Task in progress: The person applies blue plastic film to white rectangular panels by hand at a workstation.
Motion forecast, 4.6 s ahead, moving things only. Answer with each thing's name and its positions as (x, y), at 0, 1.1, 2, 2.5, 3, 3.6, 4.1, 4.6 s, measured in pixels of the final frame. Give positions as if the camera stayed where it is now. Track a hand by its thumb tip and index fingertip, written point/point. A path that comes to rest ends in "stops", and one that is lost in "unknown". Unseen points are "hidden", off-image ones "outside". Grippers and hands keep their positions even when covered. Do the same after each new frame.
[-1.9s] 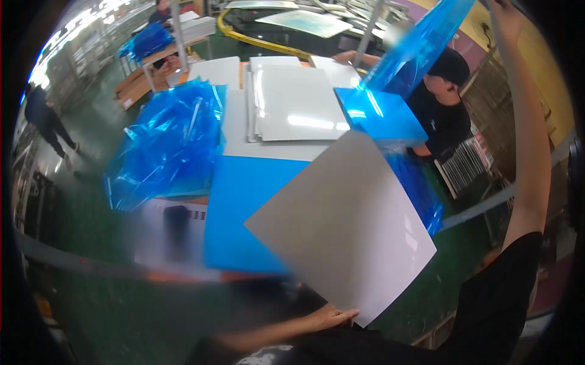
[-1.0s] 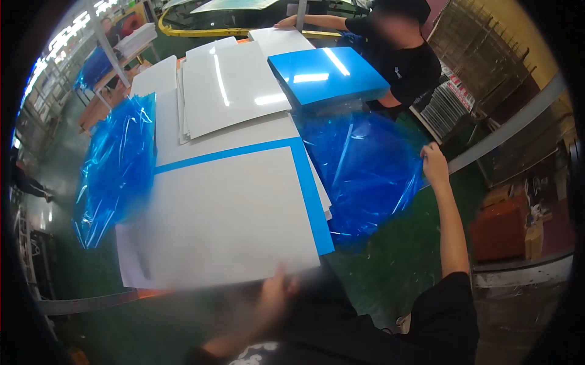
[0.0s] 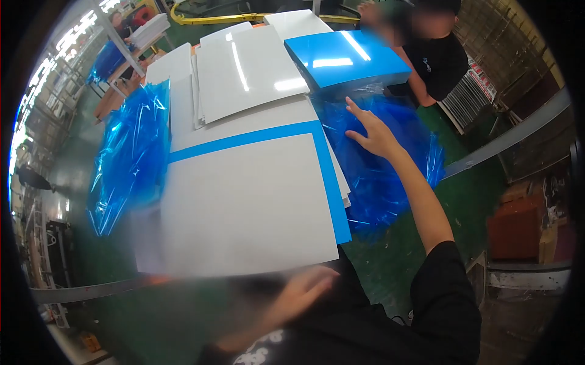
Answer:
glossy white panel: (247, 208) (246, 208) (255, 237) (211, 60) (227, 64) (246, 79) stops
left hand: (330, 282)/(334, 277) (191, 257)/(167, 246) (179, 304)/(178, 267) (214, 101)/(210, 92) (263, 73)/(268, 78) (244, 283)/(256, 256) (249, 265)/(244, 235) (249, 264)/(245, 236)
right hand: (350, 133)/(348, 99) (380, 208)/(383, 206) (370, 209)/(375, 185) (353, 222)/(359, 189) (352, 247)/(359, 216) (350, 245)/(350, 217) unknown

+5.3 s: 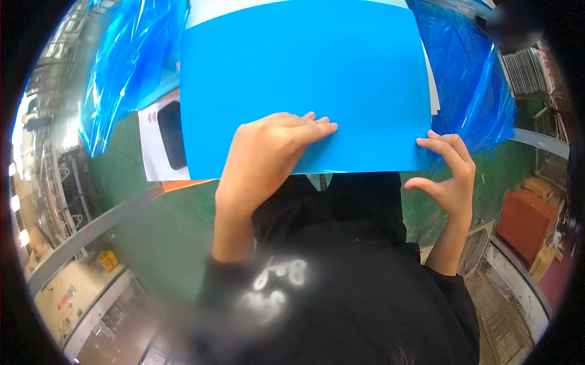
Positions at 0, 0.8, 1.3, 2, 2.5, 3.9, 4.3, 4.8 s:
left hand: (317, 165)/(330, 121) (345, 160)/(361, 125) (351, 155)/(363, 133) (365, 150)/(381, 112) (338, 185)/(364, 137) (307, 188)/(298, 119) (332, 192)/(310, 112) (341, 181)/(312, 119)
right hand: (417, 177)/(423, 143) (389, 164)/(415, 137) (395, 138)/(416, 127) (389, 152)/(416, 127) (394, 171)/(418, 132) (397, 173)/(406, 150) (399, 166)/(402, 160) (397, 167)/(401, 162)

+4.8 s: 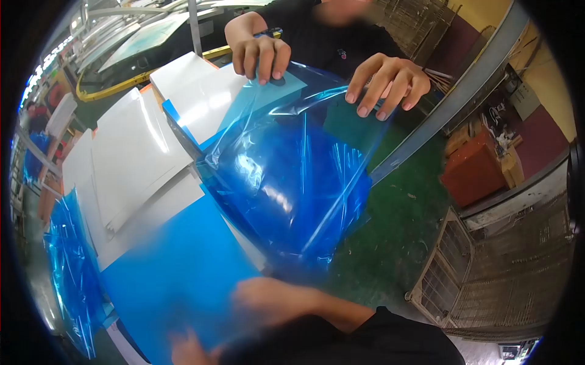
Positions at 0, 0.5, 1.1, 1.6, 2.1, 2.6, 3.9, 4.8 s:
blue plastic film sheet: (181, 276) (181, 276) (181, 276) (181, 276) (181, 276) (181, 277) (178, 281) (169, 288)
left hand: (226, 347)/(186, 323) (224, 346)/(187, 323) (224, 347)/(186, 322) (226, 348)/(183, 321) (226, 348)/(181, 322) (227, 349)/(181, 324) (272, 356)/(249, 337) (275, 352)/(249, 328)
right hand: (250, 324)/(250, 320) (251, 322)/(251, 319) (252, 321)/(251, 317) (251, 321)/(252, 317) (248, 321)/(250, 318) (246, 323)/(248, 319) (244, 324)/(246, 317) (239, 310)/(236, 306)

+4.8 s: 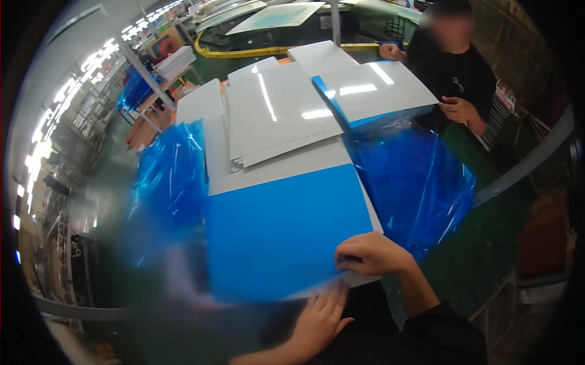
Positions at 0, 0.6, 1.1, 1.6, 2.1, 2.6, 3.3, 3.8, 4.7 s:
blue plastic film sheet: (285, 230) (276, 229) (283, 227) (277, 230) (266, 236) stops
left hand: (350, 320)/(343, 289) (342, 301)/(349, 277) (328, 299)/(327, 285) (291, 303)/(298, 291) (282, 299)/(272, 276) (286, 297)/(255, 261) (283, 296)/(254, 261) (275, 293)/(253, 261) (278, 295)/(253, 262)
right hand: (346, 268)/(345, 264) (319, 237)/(321, 232) stops

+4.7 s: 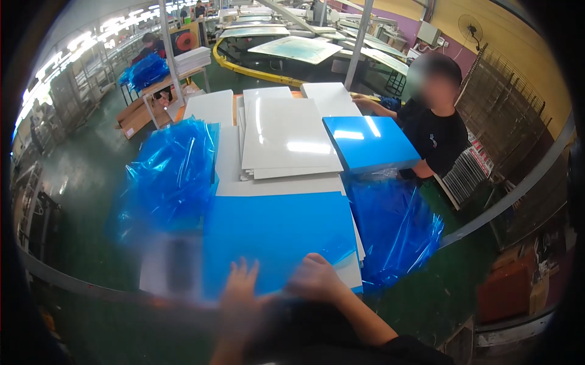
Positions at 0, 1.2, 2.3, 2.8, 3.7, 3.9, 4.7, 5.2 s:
blue plastic film sheet: (278, 237) (279, 238) (277, 238) (280, 239) (278, 236) (276, 237) (419, 16) (404, 119)
left hand: (271, 298)/(255, 262) (268, 301)/(255, 262) (276, 298)/(254, 263) (262, 289)/(255, 266) (299, 307)/(305, 291) (304, 310)/(305, 291) (308, 301)/(310, 281) (326, 306)/(317, 284)
right hand: (290, 285)/(295, 285) (291, 283)/(294, 280) (289, 283)/(295, 280) (291, 286)/(296, 276) (302, 272)/(306, 266) (298, 266)/(303, 259) outside (466, 50)/(481, 52)

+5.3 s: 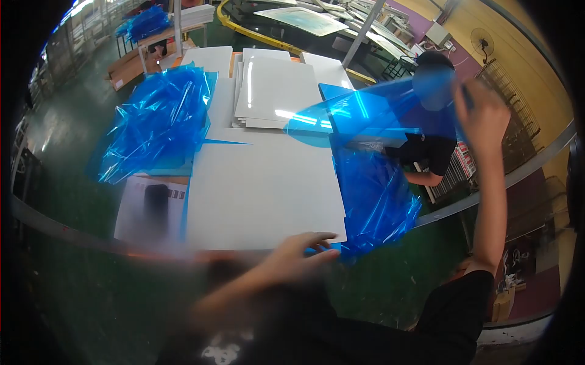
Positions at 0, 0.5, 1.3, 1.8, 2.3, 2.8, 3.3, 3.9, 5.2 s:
blue plastic film sheet: (379, 109) (363, 186) (381, 172) (375, 148) (356, 175) (361, 187) (397, 184) (400, 163) (327, 166)
left hand: (340, 256)/(333, 240) (351, 165)/(353, 169) (354, 146)/(342, 131) (338, 127)/(315, 115) (355, 165)/(359, 169) (357, 179)/(358, 180) (360, 194)/(357, 202) (375, 163)/(367, 162) (276, 107)/(295, 105)
right hand: (453, 82)/(465, 85) (406, 212)/(412, 204) (415, 184)/(416, 181) (414, 174)/(415, 159) (402, 200)/(406, 188) (421, 202)/(419, 180) (447, 177)/(446, 157) (453, 198)/(468, 203) (383, 177)/(379, 178)

